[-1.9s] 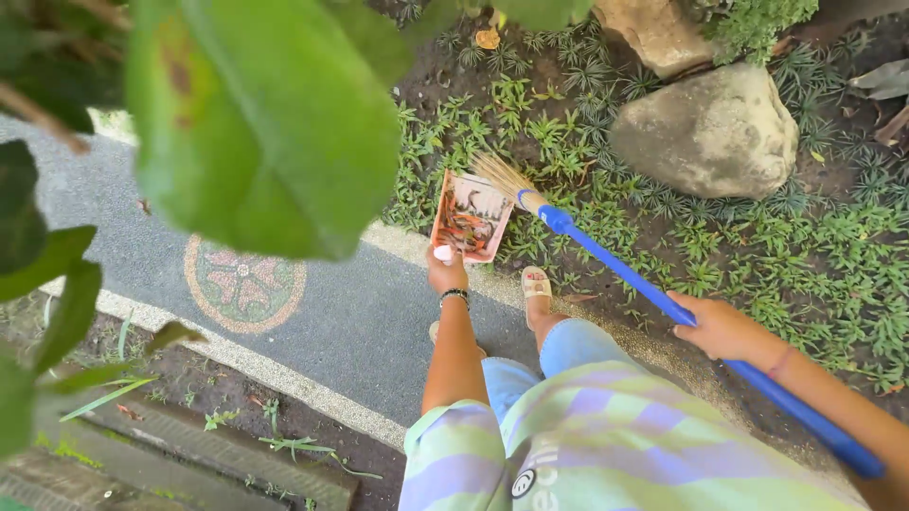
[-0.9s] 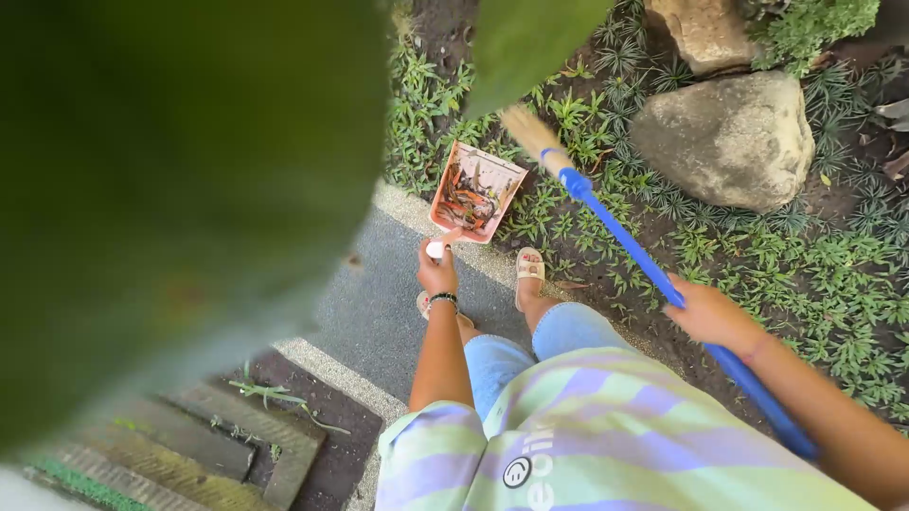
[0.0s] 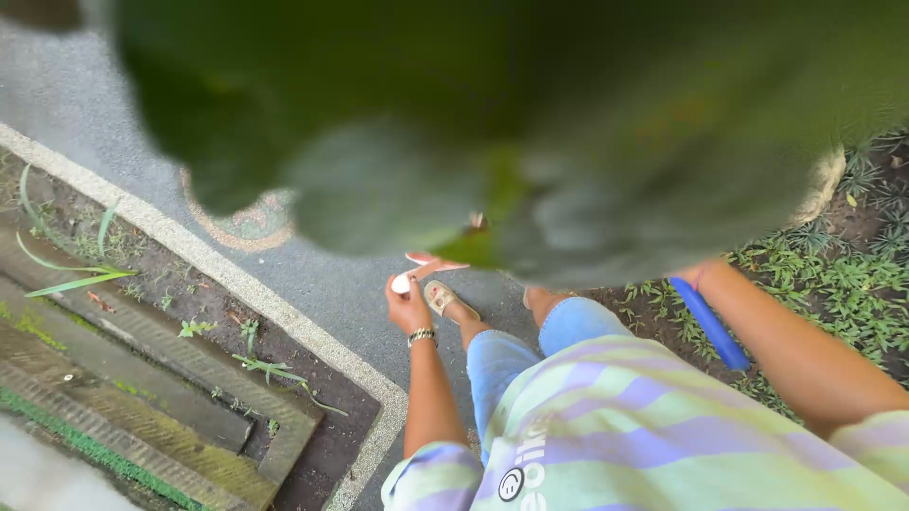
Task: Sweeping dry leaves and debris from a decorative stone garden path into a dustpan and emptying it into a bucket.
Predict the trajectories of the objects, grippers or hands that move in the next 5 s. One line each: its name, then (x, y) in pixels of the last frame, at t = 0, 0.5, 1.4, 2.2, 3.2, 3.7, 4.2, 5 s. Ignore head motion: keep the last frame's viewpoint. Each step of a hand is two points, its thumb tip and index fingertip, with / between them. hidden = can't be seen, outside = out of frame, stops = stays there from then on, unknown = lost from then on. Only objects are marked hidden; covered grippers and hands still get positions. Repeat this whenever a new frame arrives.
blue-handled straw broom: (699, 309) (591, 234) (560, 274) (570, 328) outside outside outside outside
pink long-handled dustpan: (440, 260) (442, 231) hidden (439, 238) (611, 453) outside outside outside
pile of dry leaves and debris: (461, 217) (441, 236) hidden (444, 230) (559, 323) (607, 454) outside outside
left hand: (410, 275)/(394, 275) (407, 260)/(390, 261) (418, 266)/(412, 267) (380, 290)/(367, 285) (587, 419)/(592, 395) outside outside outside
right hand: (630, 240)/(631, 222) (594, 248)/(587, 240) (592, 306)/(580, 277) (570, 385)/(583, 354) outside outside outside outside

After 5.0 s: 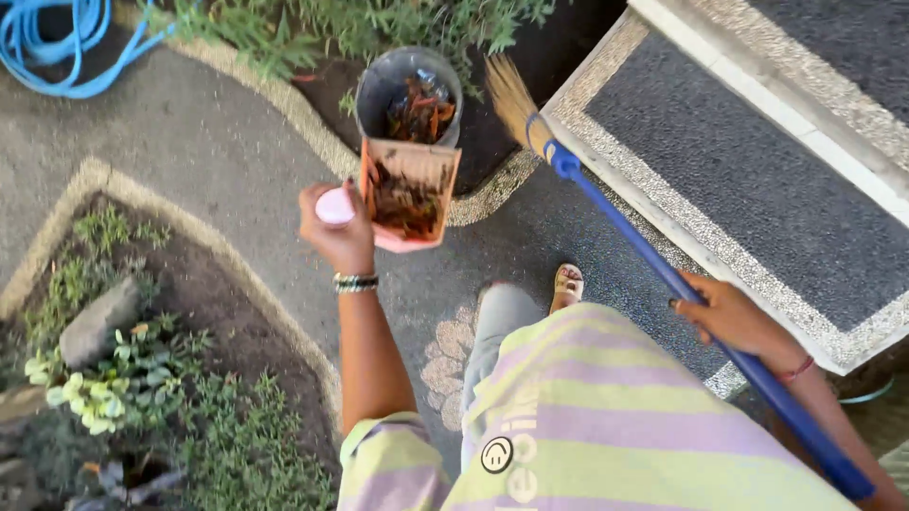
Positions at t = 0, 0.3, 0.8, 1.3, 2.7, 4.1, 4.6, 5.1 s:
blue-handled straw broom: (653, 258) (604, 176) (545, 124) (558, 59) (468, 106) (243, 130) (145, 138) (72, 85)
pink long-handled dustpan: (408, 194) (347, 115) (341, 66) (314, 59) (430, 281) (215, 258) (150, 243) (33, 208)
pile of dry leaves and debris: (405, 206) (349, 153) (386, 105) (423, 111) (423, 111) hidden hidden hidden
left hand: (350, 182)/(334, 188) (424, 134)/(418, 115) (465, 137)/(474, 117) (487, 96)/(493, 87) (392, 343)/(396, 352) (211, 337)/(214, 350) (126, 290)/(132, 302) (20, 243)/(23, 255)
right hand: (671, 307)/(669, 274) (634, 227)/(632, 197) (587, 170)/(579, 149) (622, 94)/(609, 76) (509, 75)/(502, 100) (255, 128)/(260, 133) (152, 133)/(162, 142) (74, 84)/(83, 92)

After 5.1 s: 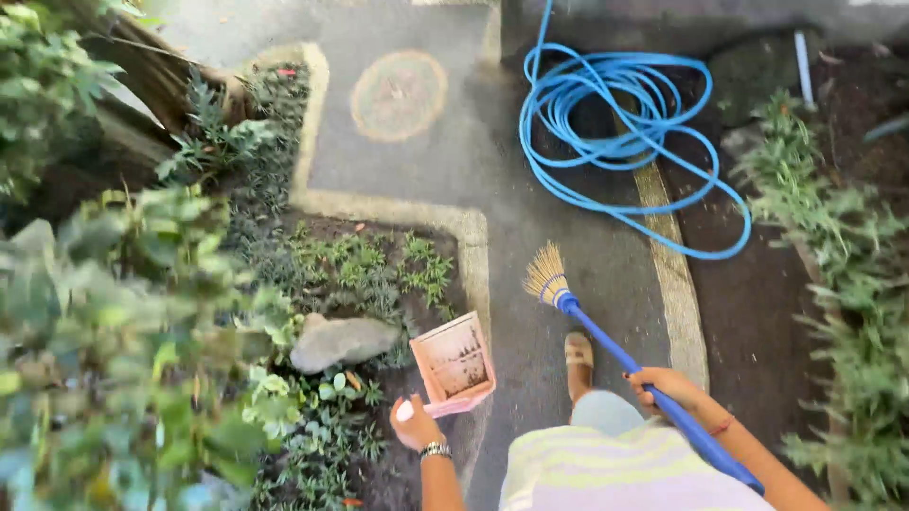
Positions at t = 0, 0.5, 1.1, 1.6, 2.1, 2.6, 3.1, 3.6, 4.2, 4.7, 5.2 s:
blue-handled straw broom: (625, 359) (530, 184) (493, 92) outside outside outside outside outside outside outside outside
pink long-handled dustpan: (453, 361) (436, 233) (381, 117) (347, 32) outside outside outside outside outside outside outside
left hand: (415, 390)/(402, 393) (382, 273)/(373, 280) (354, 125)/(345, 127) (309, 58)/(302, 66) outside outside outside outside outside outside outside
right hand: (632, 372)/(625, 374) (540, 197)/(535, 202) (500, 96)/(496, 105) outside outside outside outside outside outside outside outside

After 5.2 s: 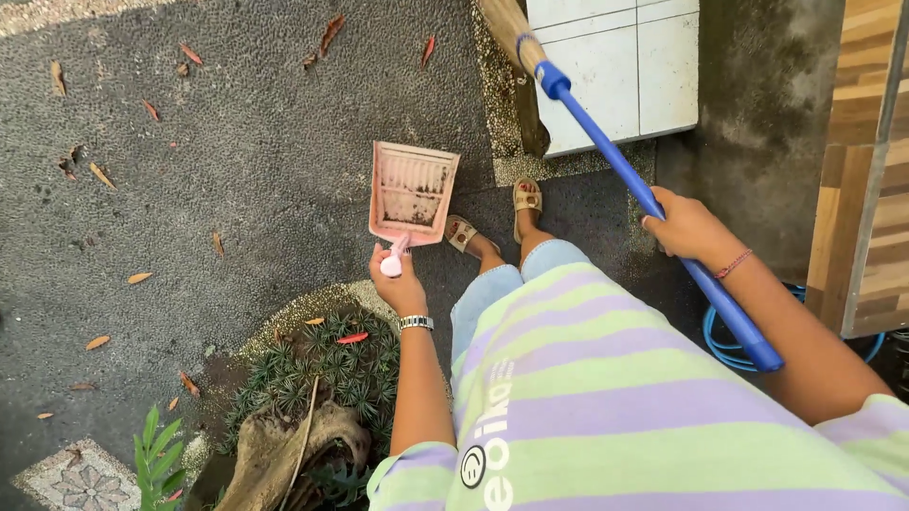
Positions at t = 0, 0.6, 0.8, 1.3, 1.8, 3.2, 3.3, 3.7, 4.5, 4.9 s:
blue-handled straw broom: (618, 162) (600, 195) (606, 204) (594, 176) (589, 173) (575, 211) (562, 204) (580, 192) (633, 202) (654, 60)
pink long-handled dustpan: (412, 194) (414, 184) (418, 189) (410, 202) (399, 197) (395, 212) (391, 214) (386, 240) (410, 257) (402, 231)
left hand: (405, 254)/(390, 252) (412, 253)/(396, 251) (413, 253)/(398, 252) (408, 258)/(394, 257) (399, 258)/(384, 256) (375, 282)/(363, 282) (374, 288)/(361, 290) (362, 312)/(349, 314) (403, 377)/(393, 387) (373, 319)/(360, 327)
right hand: (644, 221)/(642, 196) (623, 254)/(628, 244) (630, 255)/(634, 244) (612, 228)/(619, 222) (615, 234)/(615, 218) (593, 258)/(594, 252) (573, 243)/(577, 241) (594, 238)/(592, 231) (673, 222)/(662, 210) (689, 128)/(682, 100)

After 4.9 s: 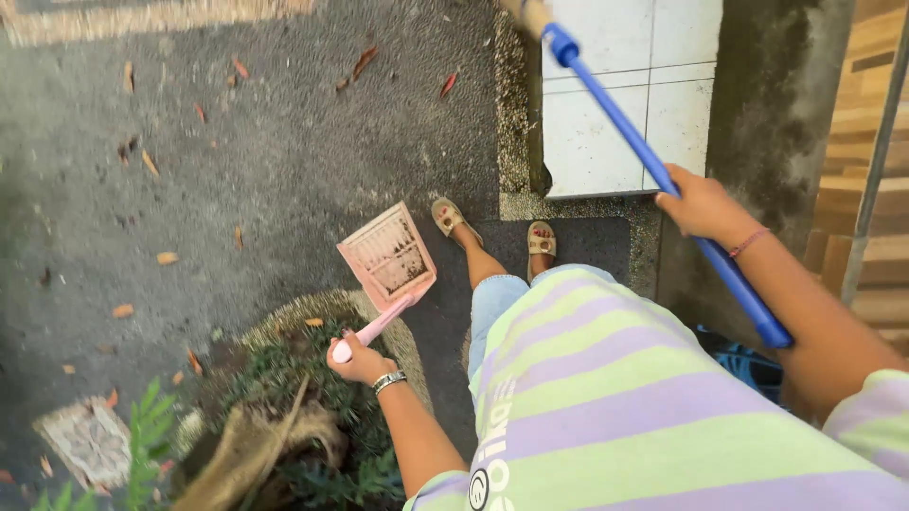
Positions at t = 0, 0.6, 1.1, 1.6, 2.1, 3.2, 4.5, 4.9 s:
blue-handled straw broom: (632, 136) (581, 130) (560, 47) (522, 135) outside (434, 132) (389, 103) (395, 127)
pink long-handled dustpan: (389, 258) (389, 168) (365, 149) (368, 123) (357, 103) (294, 130) (279, 166) (275, 165)
left hand: (347, 335)/(335, 341) (340, 244)/(326, 241) (351, 211)/(333, 206) (368, 178)/(350, 171) (352, 169)/(333, 164) (288, 187)/(270, 186) (296, 232)/(275, 232) (289, 223)/(272, 225)
right hand: (659, 203)/(658, 176) (583, 190)/(593, 185) (573, 95)/(583, 90) (561, 163)/(553, 146) (566, 42)/(572, 34) (478, 155)/(467, 130) (436, 139)/(438, 120) (437, 147)/(436, 125)

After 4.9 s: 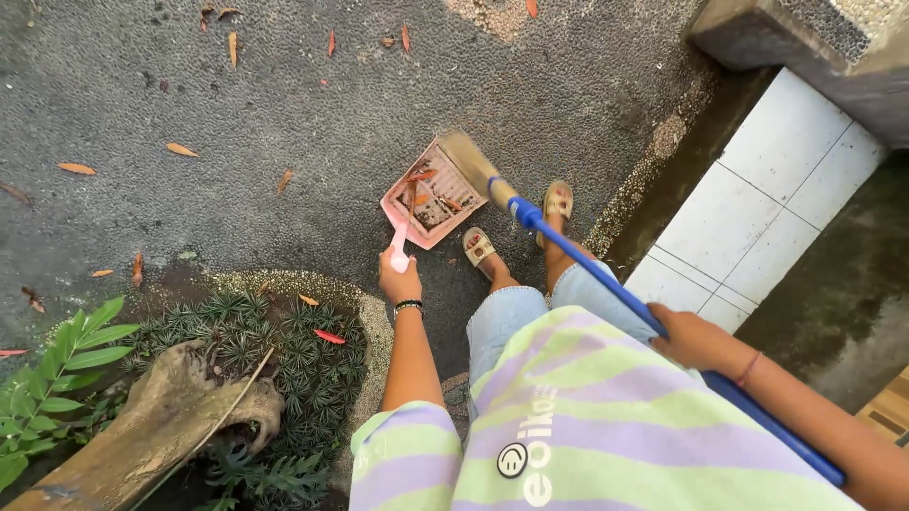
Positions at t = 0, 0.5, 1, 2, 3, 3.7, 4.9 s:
blue-handled straw broom: (604, 278) (646, 189) (681, 82) (559, 34) (494, 113) (425, 11) outside
pink long-handled dustpan: (433, 194) (447, 171) (464, 96) (377, 112) (321, 153) (280, 139) (252, 158)
left hand: (414, 257)/(394, 248) (416, 223)/(398, 218) (439, 172)/(419, 166) (391, 189)/(369, 195) (345, 208)/(330, 214) (319, 192)/(306, 205) (314, 234)/(304, 250)
right hand: (653, 342)/(646, 308) (697, 240)/(690, 221) (729, 140)/(727, 118) (617, 80)/(607, 42) (562, 128)/(541, 97) outside outside

